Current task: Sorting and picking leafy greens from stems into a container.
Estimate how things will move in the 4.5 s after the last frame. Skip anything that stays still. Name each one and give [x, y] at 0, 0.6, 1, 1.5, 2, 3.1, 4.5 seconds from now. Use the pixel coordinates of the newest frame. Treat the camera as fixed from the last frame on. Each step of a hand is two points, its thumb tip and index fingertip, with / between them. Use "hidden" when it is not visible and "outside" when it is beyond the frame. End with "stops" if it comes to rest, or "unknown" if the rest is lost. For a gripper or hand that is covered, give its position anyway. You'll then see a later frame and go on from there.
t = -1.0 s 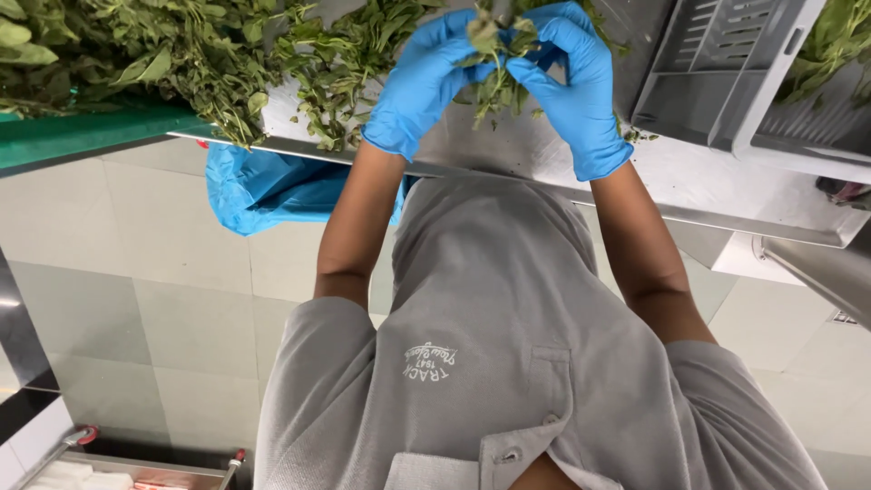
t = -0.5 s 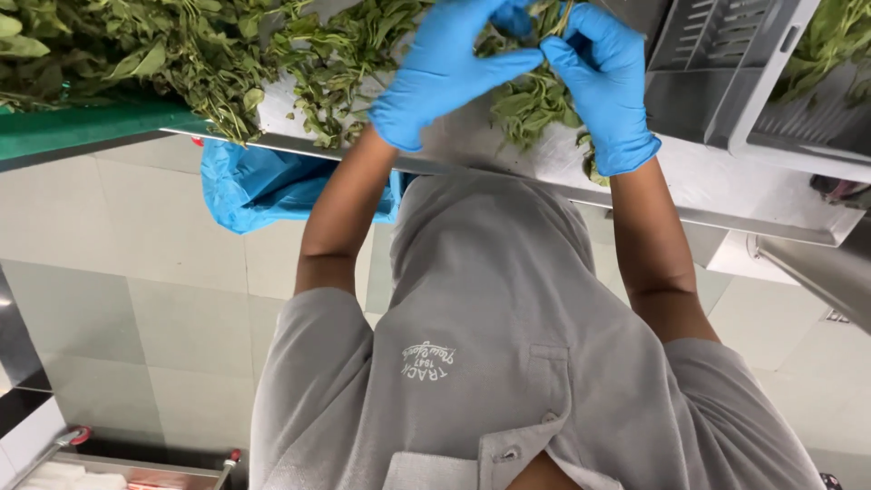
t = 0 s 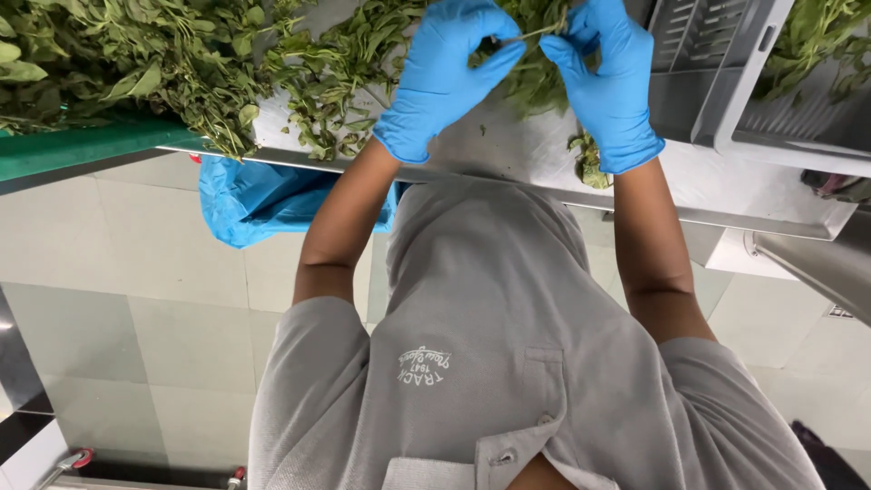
leafy green sprig: [535, 61] [537, 9] [552, 91] [598, 136] [626, 136] [679, 118] [515, 31]
left hand: [518, 51]/[508, 41] [453, 19]/outside [545, 40]/outside [514, 31]/[514, 28] [576, 82]/[586, 58] [591, 158]/[602, 121] [536, 98]/[514, 105]
right hand: [544, 48]/outside outside [598, 27]/outside [622, 83]/[624, 59] [698, 78]/[713, 67] [857, 77]/outside [622, 120]/[583, 90]

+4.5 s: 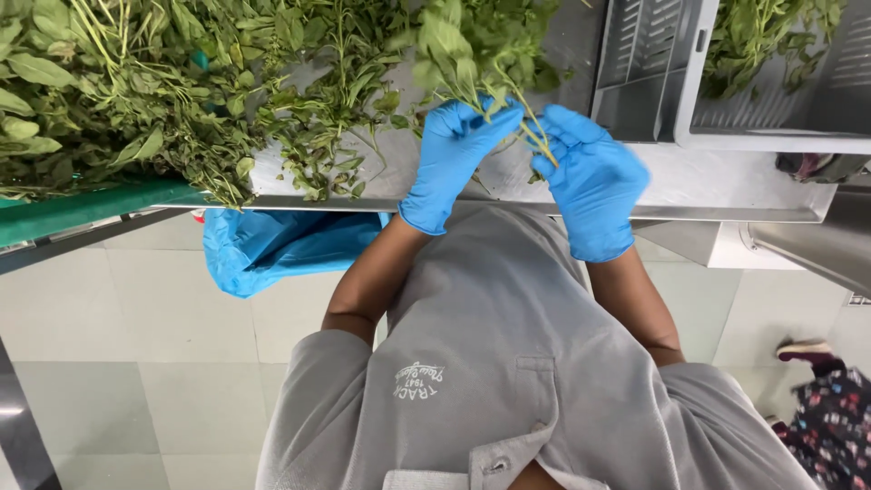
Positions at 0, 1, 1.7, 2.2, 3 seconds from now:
leafy green sprig: [483, 65] [523, 128] [672, 108] [655, 96] [610, 74]
left hand: [511, 122]/[492, 130] [502, 133]/[510, 108] [553, 163]/[576, 114] [534, 186]/[547, 172] [556, 126]/[564, 122]
right hand: [589, 132]/[550, 110] [545, 143]/[552, 125] [753, 142]/[767, 132] [720, 120]/[729, 110] [660, 104]/[664, 96]

